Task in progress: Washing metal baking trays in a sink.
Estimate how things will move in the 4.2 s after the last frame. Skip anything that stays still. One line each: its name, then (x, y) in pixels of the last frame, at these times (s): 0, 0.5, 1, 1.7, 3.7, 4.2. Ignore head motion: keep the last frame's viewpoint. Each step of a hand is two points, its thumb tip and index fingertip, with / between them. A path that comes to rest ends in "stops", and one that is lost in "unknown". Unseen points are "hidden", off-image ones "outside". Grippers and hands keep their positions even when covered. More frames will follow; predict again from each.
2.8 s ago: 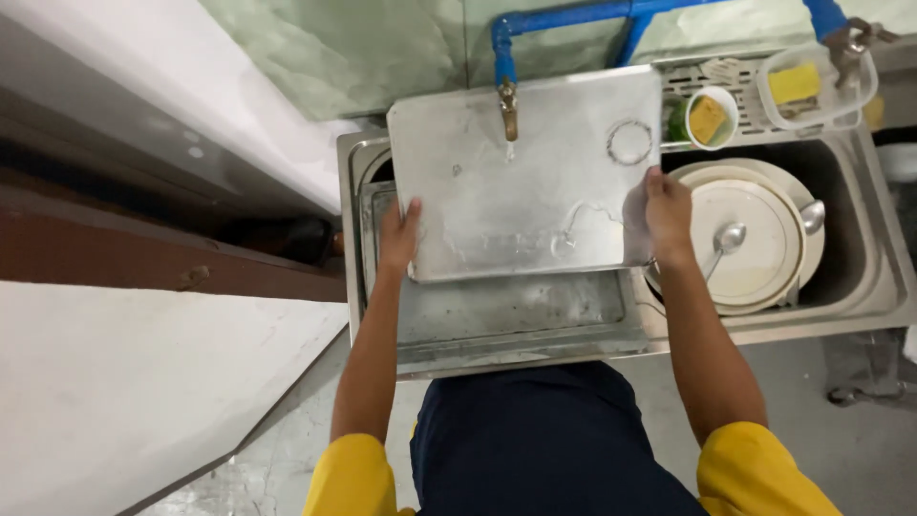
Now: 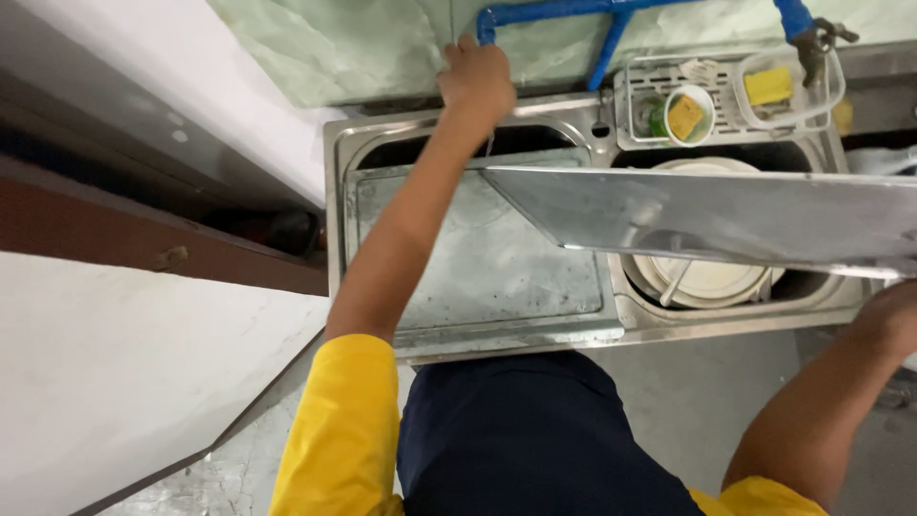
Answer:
large rectangular metal baking tray with a ring mark: hidden hidden (652, 223) (626, 146) (588, 140) (522, 132)
brass tap handle: (484, 69) (484, 93) stops
left hand: (488, 86)/(484, 75) (465, 103)/(469, 52) (486, 245)/(487, 232) (460, 251)/(460, 239) (482, 286)/(483, 323) (443, 276)/(441, 316)

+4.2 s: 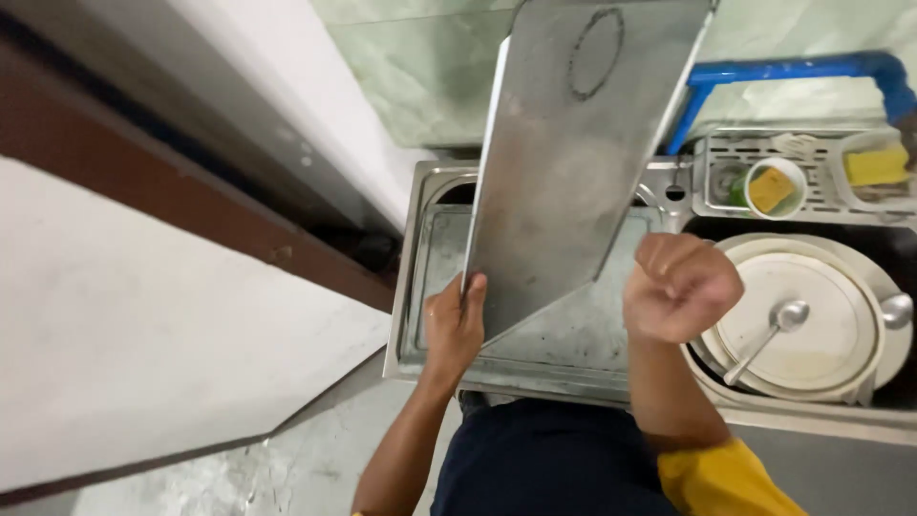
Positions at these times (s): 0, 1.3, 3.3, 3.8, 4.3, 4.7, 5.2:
large rectangular metal baking tray with a ring mark: (573, 158) (789, 245) outside outside outside outside outside
left hand: (485, 274)/(479, 311) (553, 173)/(557, 231) outside outside outside outside unknown
right hand: (716, 286)/(671, 287) (753, 348)/(734, 359) (360, 510)/(370, 491) outside outside outside outside

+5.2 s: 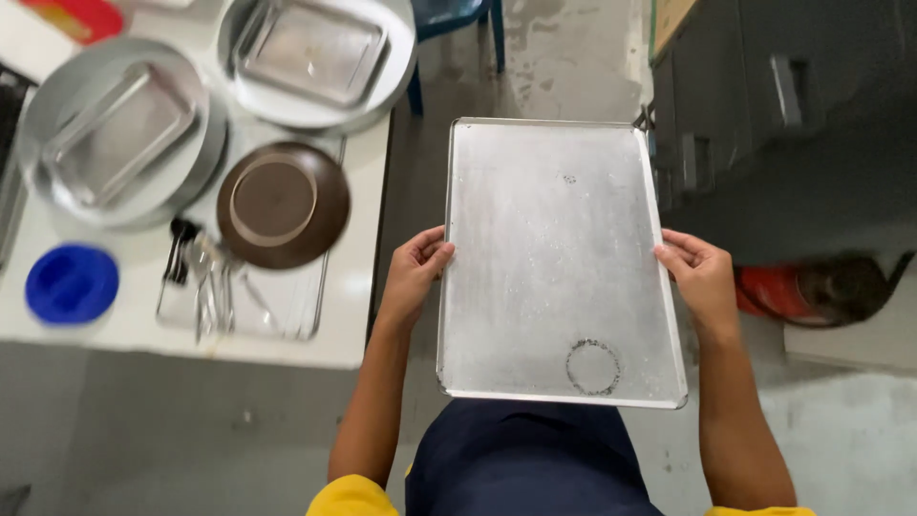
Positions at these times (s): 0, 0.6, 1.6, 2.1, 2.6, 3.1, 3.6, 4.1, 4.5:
large rectangular metal baking tray with a ring mark: (559, 261) outside outside outside outside outside outside outside outside
left hand: (451, 247)/(449, 227) outside outside outside outside outside outside outside outside
right hand: (662, 249)/(664, 229) outside outside outside outside outside outside outside outside

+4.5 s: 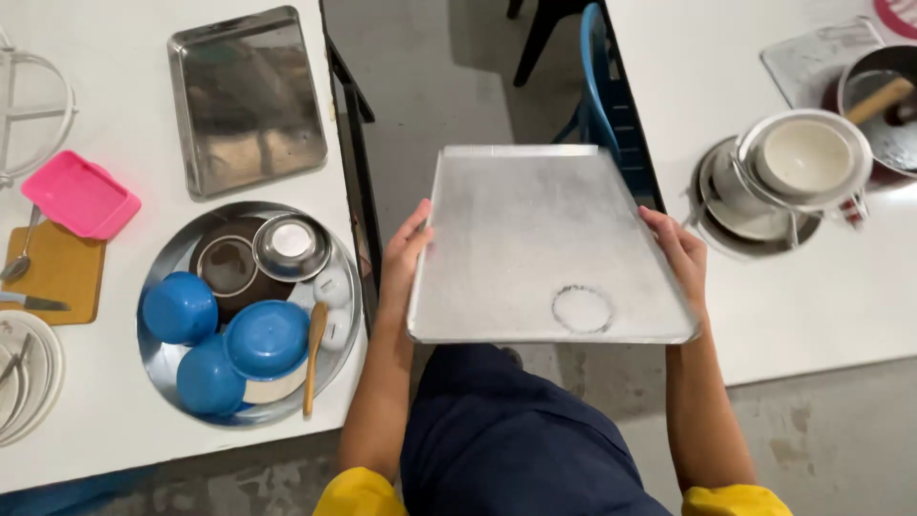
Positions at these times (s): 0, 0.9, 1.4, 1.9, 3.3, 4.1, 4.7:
large rectangular metal baking tray with a ring mark: (545, 244) outside outside (244, 33) (338, 10) hidden hidden
left hand: (425, 231)/(419, 206) (366, 17)/(349, 7) (311, 84)/(302, 97) (304, 146)/(297, 154) (594, 223)/(584, 234) outside outside
right hand: (663, 221)/(647, 212) outside outside (272, 31)/(262, 34) (427, 198)/(422, 221) outside outside

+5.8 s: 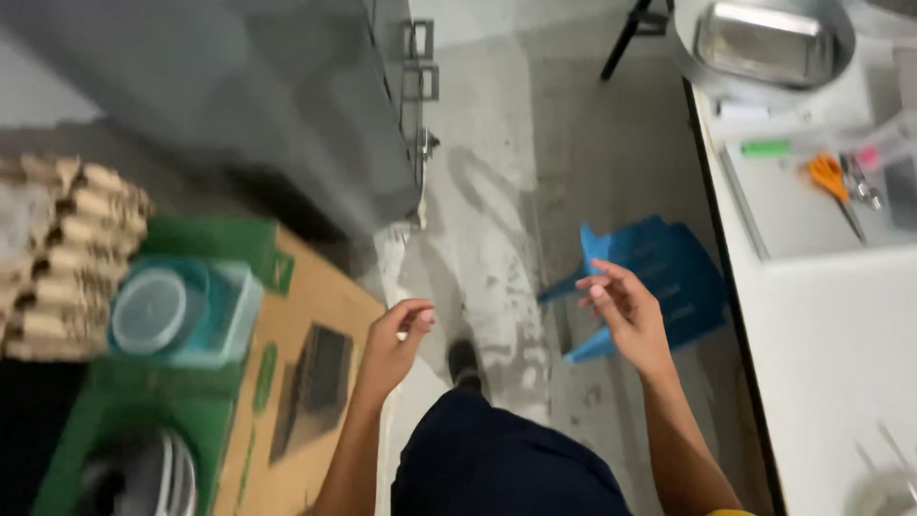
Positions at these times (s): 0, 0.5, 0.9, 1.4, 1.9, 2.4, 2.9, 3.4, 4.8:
left hand: (431, 315)/(436, 305) (499, 55)/(502, 53) outside outside outside outside outside outside outside
right hand: (600, 287)/(597, 260) (612, 41)/(618, 13) outside outside outside outside outside outside outside

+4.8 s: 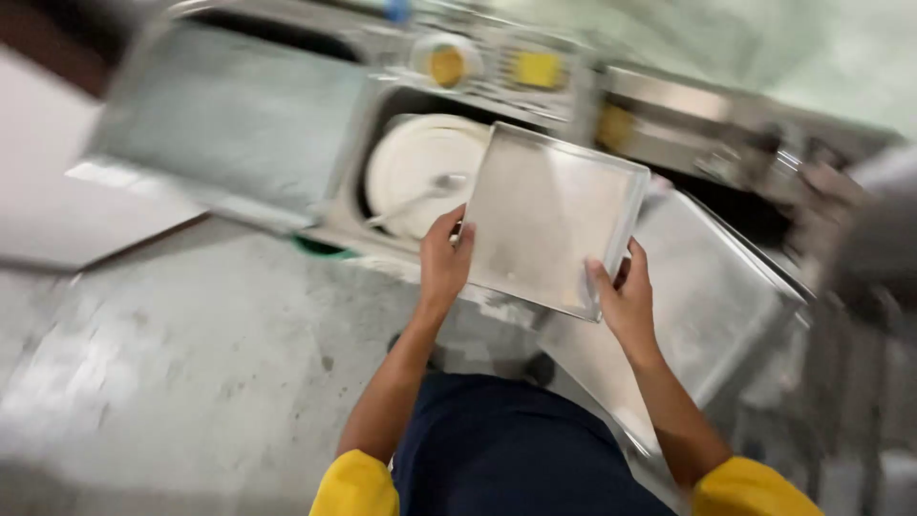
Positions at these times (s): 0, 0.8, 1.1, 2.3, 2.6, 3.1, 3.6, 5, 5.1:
small square metal baking pan: (552, 219) (310, 169) (272, 79) (288, 84) (294, 88) (277, 71) (278, 73) (288, 72) (291, 72)
left hand: (472, 229)/(467, 210) (215, 179)/(219, 169) (166, 34)/(169, 31) outside outside (298, 57)/(288, 31) (306, 78)/(322, 57) (248, 59)/(246, 30) (250, 62)/(245, 30)
right hand: (587, 263)/(624, 241) (368, 183)/(387, 171) (336, 116)/(362, 111) (315, 103)/(345, 88) (326, 107)/(348, 84) (306, 81)/(335, 72) (309, 85)/(336, 81) (277, 59)/(306, 40) (272, 68)/(288, 37)

